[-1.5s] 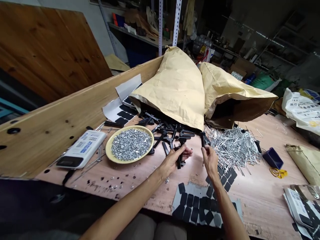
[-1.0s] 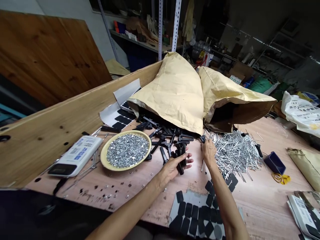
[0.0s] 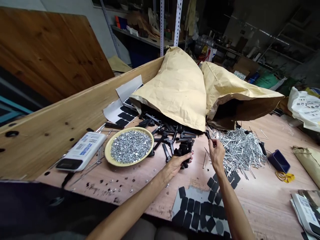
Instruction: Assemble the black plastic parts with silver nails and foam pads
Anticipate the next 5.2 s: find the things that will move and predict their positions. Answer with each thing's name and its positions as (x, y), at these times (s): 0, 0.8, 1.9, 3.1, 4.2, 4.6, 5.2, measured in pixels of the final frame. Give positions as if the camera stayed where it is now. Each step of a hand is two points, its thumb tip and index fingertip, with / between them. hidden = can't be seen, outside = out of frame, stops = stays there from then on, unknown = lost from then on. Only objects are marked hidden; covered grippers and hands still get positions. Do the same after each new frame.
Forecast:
bunch of black plastic parts: (185, 151) (187, 163) (191, 180) (195, 172) (195, 162) (199, 167) (192, 158)
left hand: (194, 154)/(193, 154) (194, 171)/(190, 160) (198, 189)/(197, 173) (194, 178)/(198, 169) (200, 174)/(200, 162) (203, 180)/(204, 168) (204, 171)/(199, 165)
right hand: (209, 141)/(208, 143) (208, 162)/(206, 164) (213, 155)/(210, 158) (207, 165)/(200, 164) (217, 156)/(210, 154) (208, 166)/(202, 162) (215, 185)/(210, 186)

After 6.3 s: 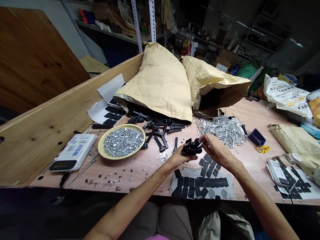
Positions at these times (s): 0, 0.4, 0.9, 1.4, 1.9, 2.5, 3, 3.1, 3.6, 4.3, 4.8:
bunch of black plastic parts: (192, 147) (187, 146) (183, 144) (192, 144) (194, 147) (199, 142) (195, 140) (192, 141) (203, 140) (196, 142) (184, 148)
black plastic part with nail: hidden hidden hidden hidden hidden hidden hidden hidden (192, 144) (179, 146) (171, 151)
left hand: (198, 158)/(197, 149) (197, 152)/(195, 144) (193, 149)/(190, 145) (197, 153)/(196, 142) (201, 155)/(199, 143) (205, 145)/(200, 142) (200, 139)/(199, 140) (196, 135)/(197, 138) (205, 144)/(203, 139) (190, 136)/(187, 141) (179, 134)/(181, 138)
right hand: (202, 144)/(199, 142) (207, 146)/(208, 149) (209, 139)/(211, 134) (203, 139)/(205, 135) (199, 144)/(198, 141) (197, 145)/(200, 136) (194, 144)/(194, 136) (192, 145)/(190, 138) (193, 143)/(196, 137) (191, 145)/(195, 137) (178, 168)/(172, 169)

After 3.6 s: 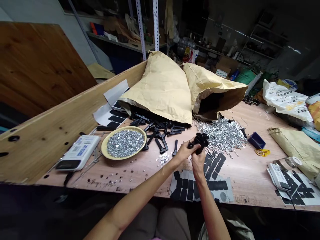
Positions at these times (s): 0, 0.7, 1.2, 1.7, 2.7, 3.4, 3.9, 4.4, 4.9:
bunch of black plastic parts: (201, 141) (195, 145) (183, 150) stops
black plastic part with nail: (190, 145) (178, 148) (170, 151) (157, 177) (142, 177) (155, 170) (161, 171) (164, 174) (167, 178)
left hand: (203, 145)/(201, 141) (189, 138)/(186, 143) (177, 135)/(179, 139) (155, 179)/(161, 177) (150, 168)/(155, 163) (161, 165)/(167, 161) (167, 169)/(174, 164) (169, 175)/(176, 170) (169, 179)/(174, 179)
right hand: (191, 145)/(195, 139) (190, 147)/(194, 139) (176, 169)/(171, 170) (166, 171)/(163, 181) (169, 146)/(169, 150) (165, 158)/(169, 157) (171, 163)/(175, 162) (173, 170)/(171, 167) (174, 176)/(172, 177)

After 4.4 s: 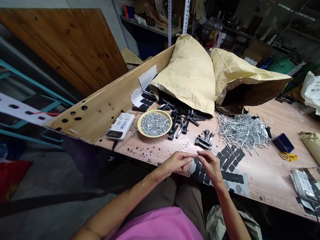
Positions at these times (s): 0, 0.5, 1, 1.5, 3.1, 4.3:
black plastic part with nail: (190, 158) (192, 162) (193, 160) (195, 161) (212, 177) (239, 205)
black plastic part with nail: hidden hidden hidden hidden (202, 145) (213, 150)
left hand: (196, 159)/(200, 157) (194, 163)/(198, 164) (194, 163)/(198, 161) (200, 161)/(204, 163) (217, 171)/(217, 173) (221, 152)/(220, 152)
right hand: (198, 156)/(195, 153) (199, 161)/(196, 162) (201, 161)/(197, 160) (204, 159)/(201, 159) (215, 177)/(208, 178) (239, 200)/(235, 207)

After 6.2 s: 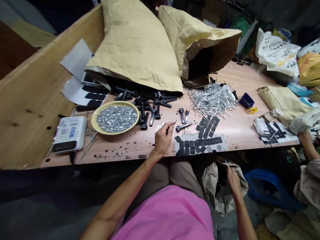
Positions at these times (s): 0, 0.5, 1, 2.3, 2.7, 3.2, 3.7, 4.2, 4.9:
black plastic part with nail: (167, 129) (142, 131) (141, 134) (156, 135) (159, 136) (162, 134) (164, 135) (165, 138) (168, 140)
left hand: (172, 126)/(175, 124) (146, 127)/(149, 122) (148, 130)/(152, 126) (164, 131)/(168, 127) (167, 135)/(171, 131) (167, 134)/(172, 129) (169, 135)/(174, 131) (170, 138)/(176, 139) (171, 140)/(179, 141)
right hand: (228, 167)/(224, 170) (197, 145)/(196, 144) (170, 123)/(167, 125) (169, 129)/(169, 129) (171, 131)/(168, 132) (172, 131)/(174, 128) (174, 133)/(173, 132) (175, 136)/(171, 137) (178, 136)/(173, 139)

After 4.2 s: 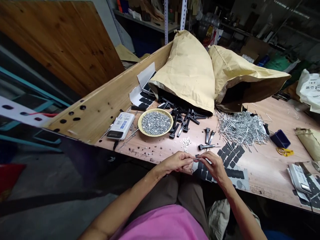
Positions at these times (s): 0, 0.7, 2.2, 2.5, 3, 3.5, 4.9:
black plastic part with nail: (193, 159) (195, 162) (199, 163) (199, 162) (200, 159) stops
left hand: (196, 160)/(199, 161) (198, 163)/(201, 165) (202, 165)/(205, 165) (201, 164)/(205, 164) (200, 164)/(206, 160) (205, 165)/(208, 164) (203, 163)/(207, 161)
right hand: (200, 159)/(196, 158) (204, 161)/(198, 161) (207, 164)/(202, 163) (206, 163)/(203, 162) (208, 162)/(205, 161) stops

